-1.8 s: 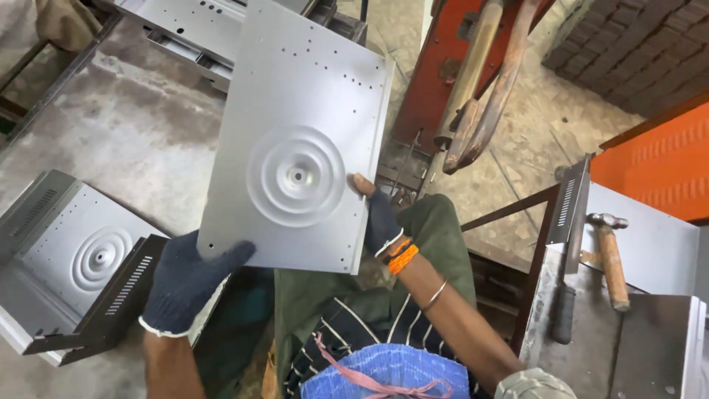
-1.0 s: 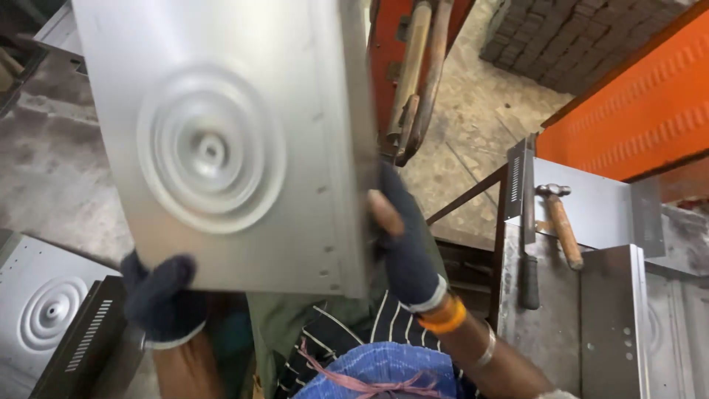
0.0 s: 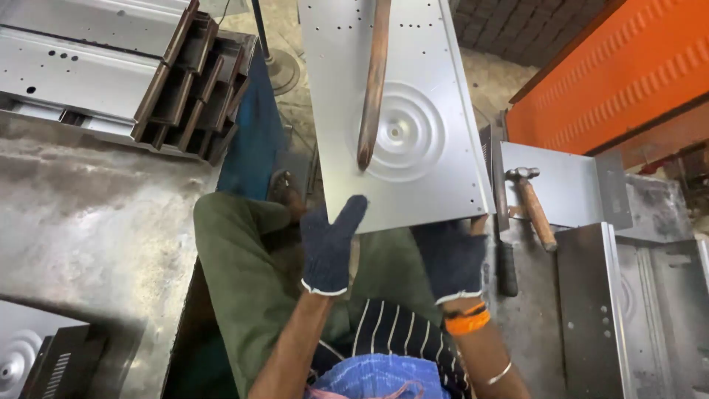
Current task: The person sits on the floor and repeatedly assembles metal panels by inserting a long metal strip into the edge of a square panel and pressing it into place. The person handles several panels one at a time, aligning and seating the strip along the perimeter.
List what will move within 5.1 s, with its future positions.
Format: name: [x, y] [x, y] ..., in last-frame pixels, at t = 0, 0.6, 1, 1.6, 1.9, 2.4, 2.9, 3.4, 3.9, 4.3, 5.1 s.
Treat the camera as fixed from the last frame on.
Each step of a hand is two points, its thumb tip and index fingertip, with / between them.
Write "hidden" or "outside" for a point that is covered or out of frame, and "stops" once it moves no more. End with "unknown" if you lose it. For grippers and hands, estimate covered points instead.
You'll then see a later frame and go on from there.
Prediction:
metal panel with embossed rings: [393, 105] [372, 120] [391, 113] [390, 117] [395, 120] [391, 117] [391, 115] [393, 111] [387, 105] [386, 110] [371, 110]
long flanged metal strip: [72, 75] [72, 75] [72, 75] [72, 75] [72, 75] [83, 85] [154, 119] [230, 174] [288, 233] [292, 240] [194, 160]
left hand: [354, 217]/[363, 199] [363, 221]/[370, 222] [351, 215]/[361, 209] [337, 224]/[341, 206] [253, 167]/[243, 152] [163, 148]/[157, 154] [193, 160]/[192, 164] [226, 158]/[222, 145] [241, 186]/[255, 170] [260, 196]/[270, 184] [242, 219]/[251, 205]
right hand: [483, 210]/[448, 181] [380, 221]/[372, 206] [370, 225]/[365, 213] [371, 209]/[380, 193] [374, 211]/[376, 197] [374, 217]/[376, 204] [377, 218]/[378, 205] [372, 222]/[375, 211] [375, 223]/[372, 196] [374, 212]/[377, 197] [368, 205]/[372, 192]

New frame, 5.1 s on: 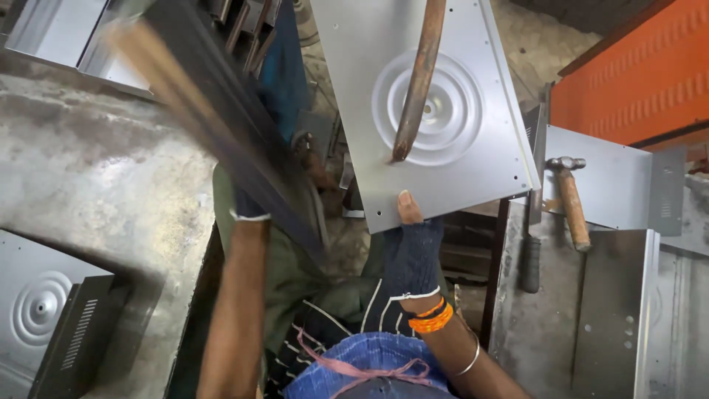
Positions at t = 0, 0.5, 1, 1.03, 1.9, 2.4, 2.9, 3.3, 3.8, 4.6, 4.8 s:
metal panel with embossed rings: [421, 91] [427, 92] [427, 100] [426, 98] [412, 95] [440, 73] [441, 63] [392, 87] [415, 117] [509, 129] [514, 124]
long flanged metal strip: [222, 127] [299, 183] [329, 132] [328, 129] [327, 118] [350, 96] [356, 88] [332, 127] [383, 191] [481, 221] [482, 216]
left hand: [266, 189]/[276, 176] [299, 165]/[311, 153] [306, 120]/[336, 128] [306, 117]/[338, 124] [349, 153]/[327, 114] [357, 107]/[336, 67] [375, 107]/[346, 54] [379, 177]/[364, 149] [318, 161]/[272, 137] [369, 132]/[361, 93] [374, 130]/[362, 92]
right hand: [402, 198]/[409, 183] [411, 204]/[410, 193] [418, 209]/[416, 197] [419, 210]/[415, 200] [428, 192]/[433, 168] [446, 160]/[451, 149] [457, 152]/[461, 136] [470, 172]/[472, 147] [503, 205]/[506, 171] [566, 208]/[555, 182] [538, 211]/[530, 190]

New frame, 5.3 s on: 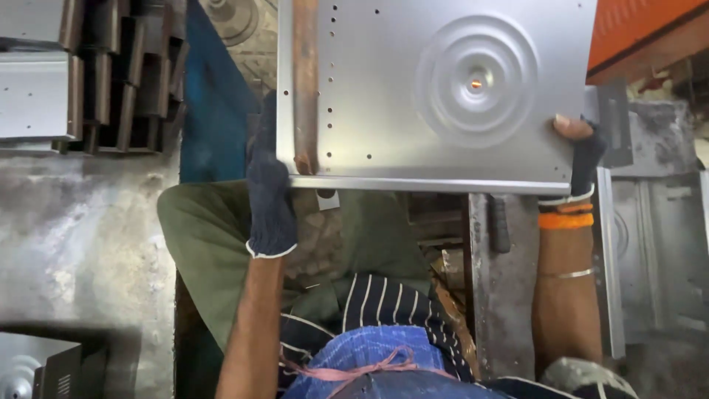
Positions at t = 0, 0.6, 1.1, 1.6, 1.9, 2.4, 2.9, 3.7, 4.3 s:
metal panel with embossed rings: [432, 83] [450, 86] [411, 84] [381, 87] [376, 92] [329, 76] [312, 77] [271, 78] [219, 58]
long flanged metal strip: [427, 185] [445, 189] [397, 185] [369, 191] [364, 201] [321, 187] [306, 189] [270, 194] [224, 175]
left hand: [313, 149]/[276, 104] [351, 205]/[333, 165] [318, 194]/[302, 175] [286, 183]/[295, 163] [301, 192]/[314, 176] [315, 179]/[308, 167] [294, 181]/[295, 164] [258, 182]/[267, 158] [251, 176]/[259, 152]
right hand: [495, 162]/[484, 143] [531, 140]/[511, 114] [536, 124]/[513, 97] [516, 132]/[499, 107] [514, 133]/[493, 106] [471, 123]/[454, 99] [457, 117]/[443, 100] [410, 119]/[404, 96] [367, 114]/[369, 67]

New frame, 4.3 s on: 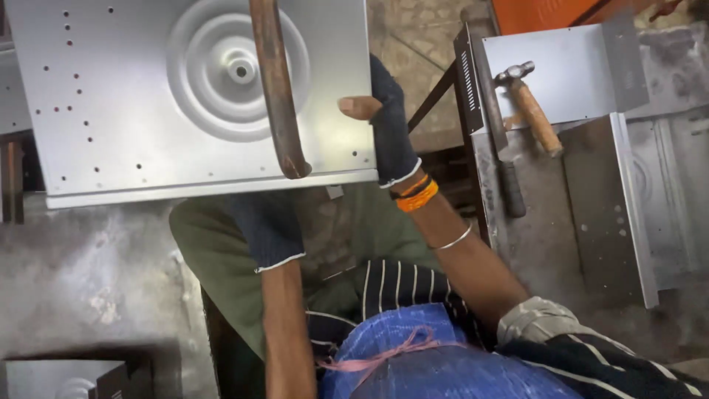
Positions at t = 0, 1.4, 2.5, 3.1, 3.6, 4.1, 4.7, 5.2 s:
metal panel with embossed rings: [194, 78] [326, 97] [351, 125] [353, 126] [359, 132] [348, 105] [357, 116] [369, 123]
long flanged metal strip: [213, 190] [311, 178] [270, 187] [279, 183] [285, 186] [270, 163] [280, 170] [296, 183]
left hand: [242, 188]/[248, 163] [200, 184]/[205, 152] [257, 135]/[260, 135] [262, 129]/[262, 129] [266, 133]/[268, 130] [240, 105]/[242, 94] [256, 120]/[261, 108] [264, 124]/[270, 119]
right hand: [344, 114]/[341, 67] [400, 143]/[390, 133] [289, 116]/[325, 127] [301, 116]/[324, 121] [303, 118]/[338, 127] [305, 97]/[312, 90] [305, 108]/[332, 114] [312, 117]/[340, 121]

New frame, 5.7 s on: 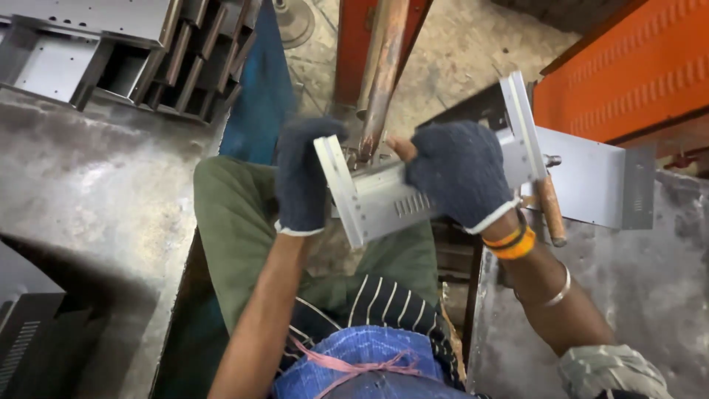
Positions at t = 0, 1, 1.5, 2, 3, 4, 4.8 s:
metal panel with embossed rings: [432, 177] [295, 155] [290, 100] [288, 99] [327, 82] [330, 166] [696, 349]
long flanged metal strip: [338, 191] [230, 80] [236, 24] [232, 17] [270, 4] [241, 109] [647, 288]
left hand: [318, 145]/[327, 132] [356, 145]/[320, 158] [347, 100]/[317, 113] [346, 98]/[320, 113] [381, 83]/[351, 97] [360, 135]/[328, 166] [619, 366]/[632, 331]
right hand: [398, 151]/[419, 165] [412, 141]/[383, 140] [402, 92]/[399, 127] [409, 104]/[401, 129] [434, 90]/[415, 117] [468, 122]/[427, 119] outside

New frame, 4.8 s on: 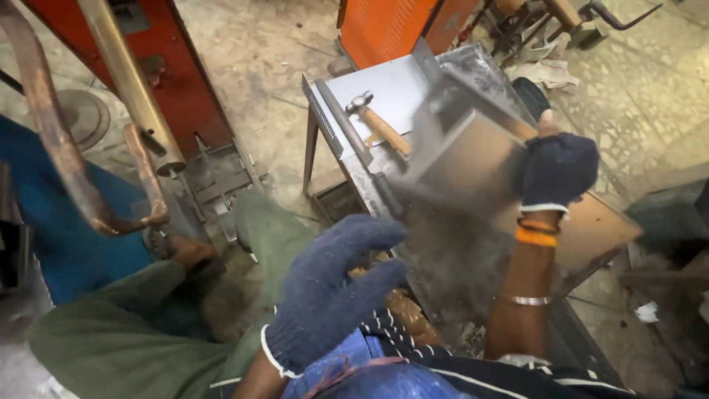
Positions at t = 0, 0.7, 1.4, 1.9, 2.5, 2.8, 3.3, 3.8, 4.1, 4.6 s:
metal panel with embossed rings: [504, 177] [505, 160] [365, 203] stops
long flanged metal strip: [454, 155] [463, 179] [348, 226] stops
metal panel with embossed rings: outside outside outside outside outside outside outside outside [226, 278] [25, 220]
left hand: [399, 267]/[397, 231] [327, 210]/[331, 200] [99, 292]/[98, 285] outside outside outside outside outside [141, 393]/[116, 390] [138, 266]/[149, 258]
right hand: [541, 112]/[539, 148] [453, 139]/[460, 134] [133, 301]/[125, 292] outside outside outside outside [243, 310]/[242, 302] [298, 238]/[284, 220] [261, 202]/[233, 189]

